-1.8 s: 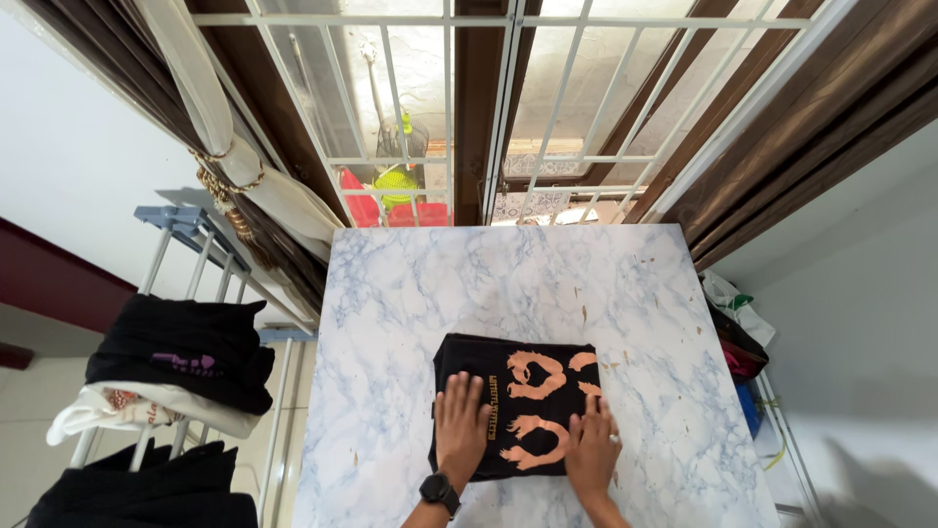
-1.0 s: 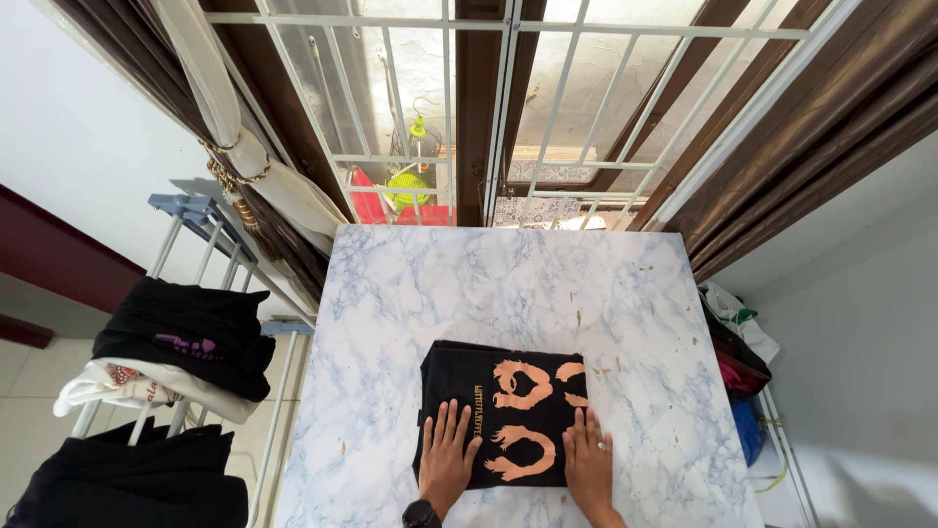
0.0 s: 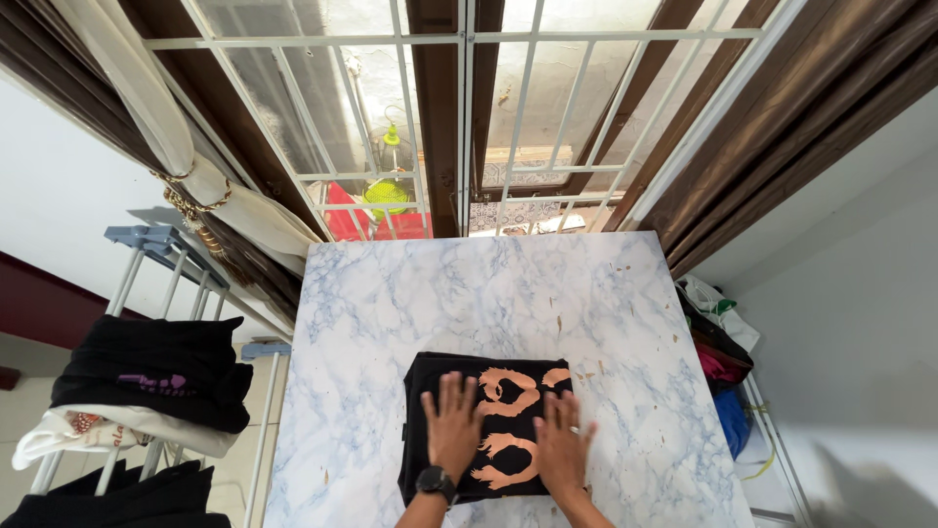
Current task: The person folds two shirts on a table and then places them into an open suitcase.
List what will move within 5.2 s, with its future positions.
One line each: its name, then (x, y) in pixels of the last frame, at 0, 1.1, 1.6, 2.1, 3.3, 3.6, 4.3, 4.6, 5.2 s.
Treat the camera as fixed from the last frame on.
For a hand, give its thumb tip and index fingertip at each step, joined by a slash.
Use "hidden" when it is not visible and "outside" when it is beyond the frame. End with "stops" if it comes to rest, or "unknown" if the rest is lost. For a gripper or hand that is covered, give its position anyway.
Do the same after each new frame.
left hand: (482, 408)/(470, 377) (435, 368)/(433, 368) (510, 463)/(508, 428) (429, 446)/(409, 421) (497, 419)/(492, 387) (455, 388)/(447, 365) (463, 426)/(453, 396) (483, 441)/(472, 409) (476, 459)/(466, 424)
right hand: (536, 421)/(550, 396) (555, 399)/(564, 372) (513, 461)/(514, 428) (584, 441)/(601, 413) (500, 415)/(500, 384) (541, 394)/(547, 363) (532, 424)/(540, 391) (539, 423)/(552, 393) (522, 448)/(529, 414)

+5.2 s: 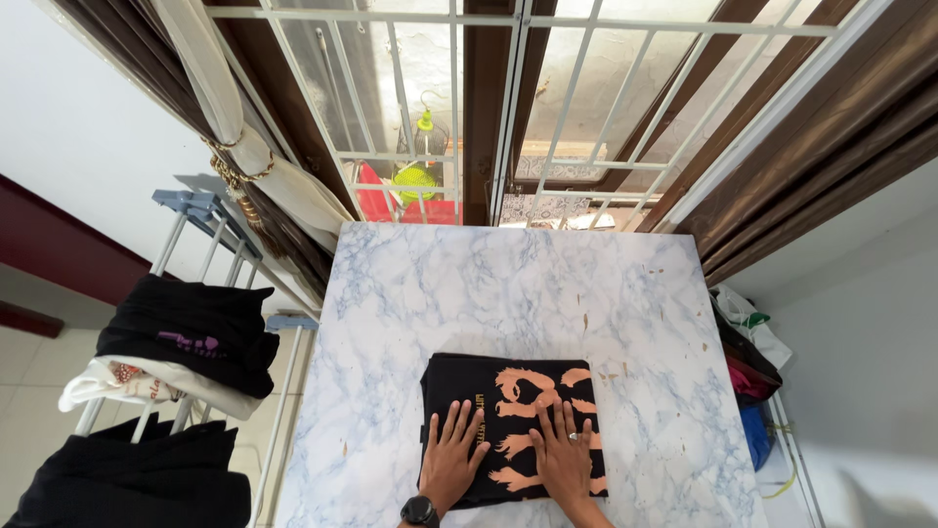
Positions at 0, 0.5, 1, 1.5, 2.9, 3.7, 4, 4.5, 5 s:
black Pink Floyd T-shirt: (510, 428) (507, 432) (507, 423) (495, 347) (498, 410) (498, 410) (495, 407) (503, 448) (499, 448)
left hand: (486, 443)/(478, 408) (462, 375)/(459, 351) (454, 364)/(448, 356) (430, 408)/(439, 393) (485, 426)/(488, 399) (479, 420)/(478, 391) (479, 419)/(477, 390) (491, 463)/(480, 437) (486, 415)/(477, 386)
right hand: (533, 436)/(542, 403) (556, 375)/(560, 352) (564, 372)/(570, 370) (586, 394)/(584, 382) (511, 441)/(523, 413) (509, 421)/(520, 389) (538, 406)/(551, 378) (552, 445)/(558, 413) (516, 406)/(524, 378)

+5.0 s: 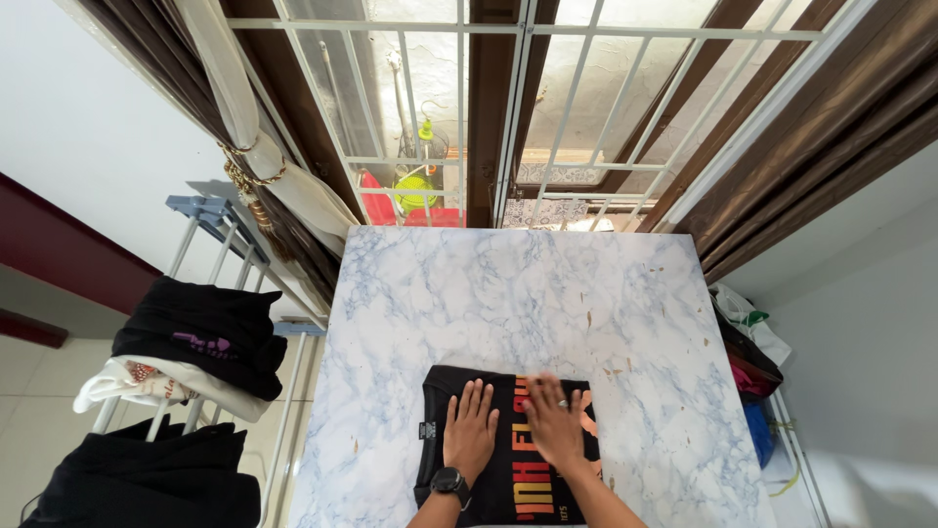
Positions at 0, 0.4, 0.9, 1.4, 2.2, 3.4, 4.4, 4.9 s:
black Pink Floyd T-shirt: (509, 446) (509, 446) (509, 446) (509, 446) (506, 437) (489, 434) (488, 434) (495, 438)
left hand: (497, 412)/(487, 384) (506, 379)/(502, 363) (502, 388)/(502, 365) (479, 376)/(461, 353) (509, 458)/(511, 426) (526, 427)/(533, 399) (439, 431)/(413, 416) (429, 427)/(430, 439)
right hand: (525, 404)/(533, 376) (540, 399)/(555, 370) (540, 399)/(555, 370) (543, 399)/(557, 370) (559, 413)/(569, 389) (492, 503)/(498, 482) (540, 429)/(564, 402) (544, 413)/(547, 418)

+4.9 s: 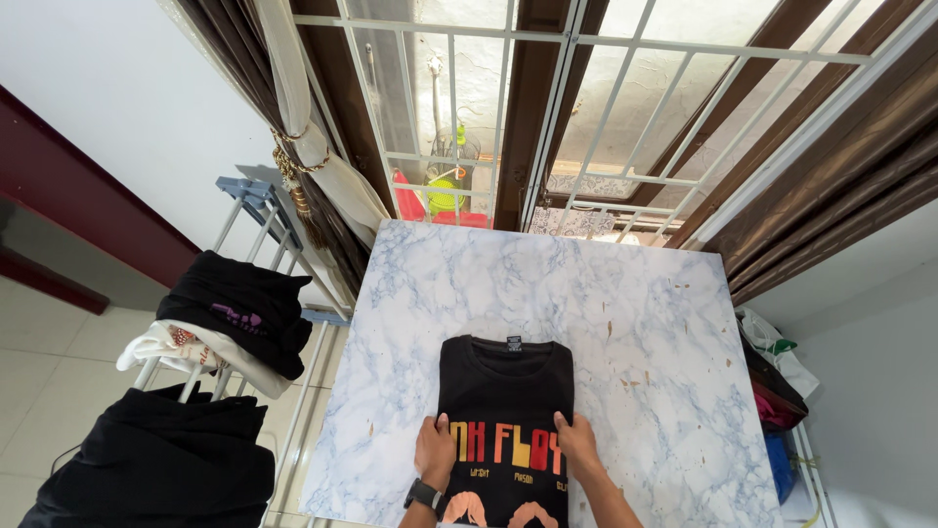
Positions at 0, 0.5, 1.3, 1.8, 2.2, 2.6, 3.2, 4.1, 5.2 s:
black Pink Floyd T-shirt: (506, 431) (504, 431) (509, 401) stops
left hand: (442, 414)/(442, 426) (446, 453)/(440, 460) (455, 458)/(445, 469) (454, 453)/(439, 469) (444, 414)/(441, 424) (447, 398)/(443, 409) (451, 377)/(449, 385) (494, 342)/(478, 319) (462, 382)/(446, 357)
right hand: (557, 411)/(559, 417) (546, 456)/(544, 452) (560, 456)/(567, 463) (560, 463)/(572, 481) (562, 419)/(566, 428) (551, 407)/(571, 388) (526, 426)/(538, 398) stops

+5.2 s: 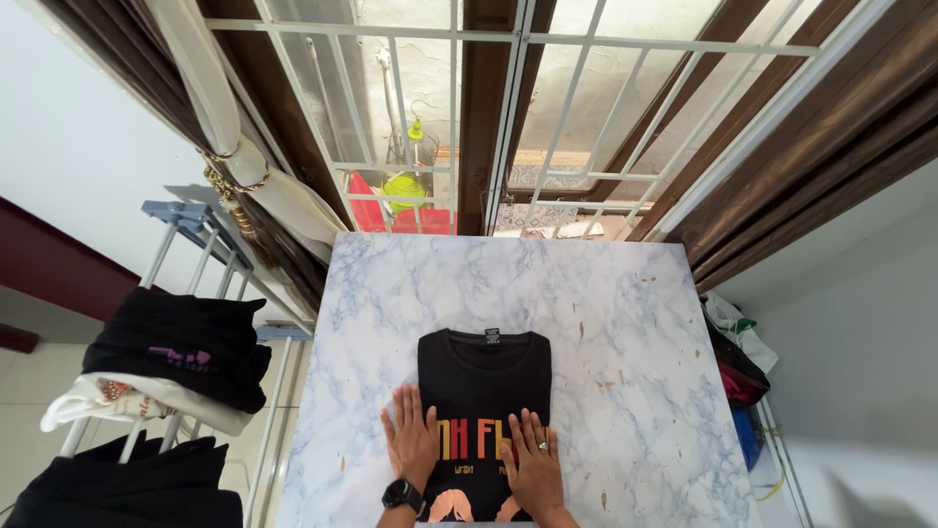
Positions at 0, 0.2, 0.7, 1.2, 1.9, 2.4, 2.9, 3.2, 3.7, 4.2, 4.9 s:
black Pink Floyd T-shirt: (484, 424) (484, 424) (484, 424) (484, 424) (484, 424) (475, 428) (445, 429) (436, 430) (455, 434) (509, 458) (508, 454)
left hand: (433, 409)/(414, 384) (435, 414)/(413, 386) (473, 440)/(465, 409) (455, 460)/(460, 422) (433, 472)/(423, 443) (394, 443)/(392, 409) (404, 472)/(392, 447) (403, 471)/(389, 449) (390, 456)/(364, 444) (423, 454)/(418, 430) (453, 429)/(436, 398)
right hand: (505, 448)/(515, 417) (507, 447)/(519, 418) (478, 445)/(482, 413) (494, 451)/(506, 420) (511, 461)/(518, 430) (488, 496)/(490, 459) (433, 501)/(421, 466) (499, 433)/(499, 399) (533, 421)/(546, 418) (586, 452)/(598, 434) (486, 433)/(496, 394)

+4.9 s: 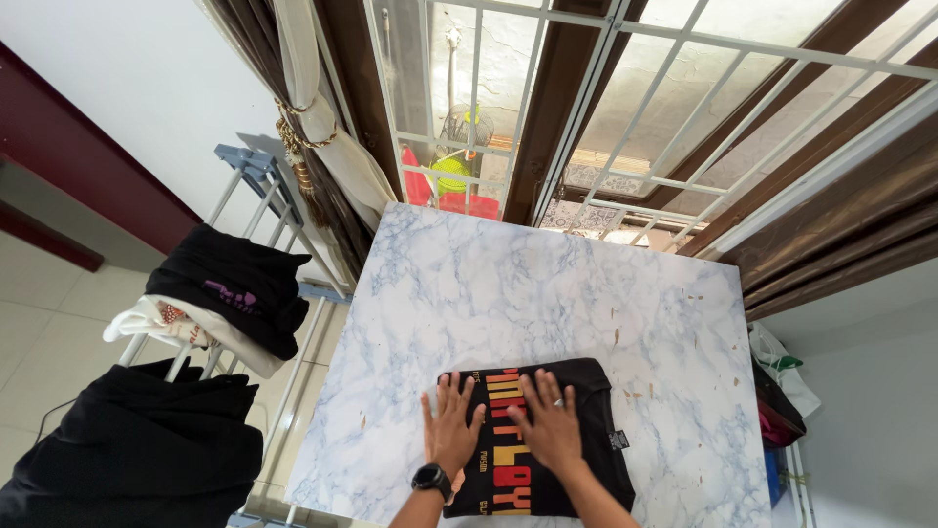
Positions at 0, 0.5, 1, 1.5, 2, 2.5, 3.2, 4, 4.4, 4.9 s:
black Pink Floyd T-shirt: (533, 437) (533, 437) (533, 437) (533, 437) (533, 437) (538, 433) (517, 405) (519, 424) (519, 434) (518, 439)
left hand: (481, 403)/(469, 371) (487, 406)/(480, 375) (465, 380)/(454, 353) (497, 446)/(492, 412) (445, 428)/(429, 399) (461, 392)/(459, 378) (452, 436)/(443, 445) (463, 402)/(456, 409) (457, 402)/(451, 416) (467, 378)/(461, 386)
right hand: (512, 413)/(527, 378) (524, 387)/(531, 363) (560, 384)/(575, 359) (506, 454)/(511, 421) (563, 479)/(571, 446) (570, 464)/(583, 467) (570, 448)/(572, 458) (571, 415)/(576, 420) (581, 413)/(584, 423) (579, 409)/(584, 417)

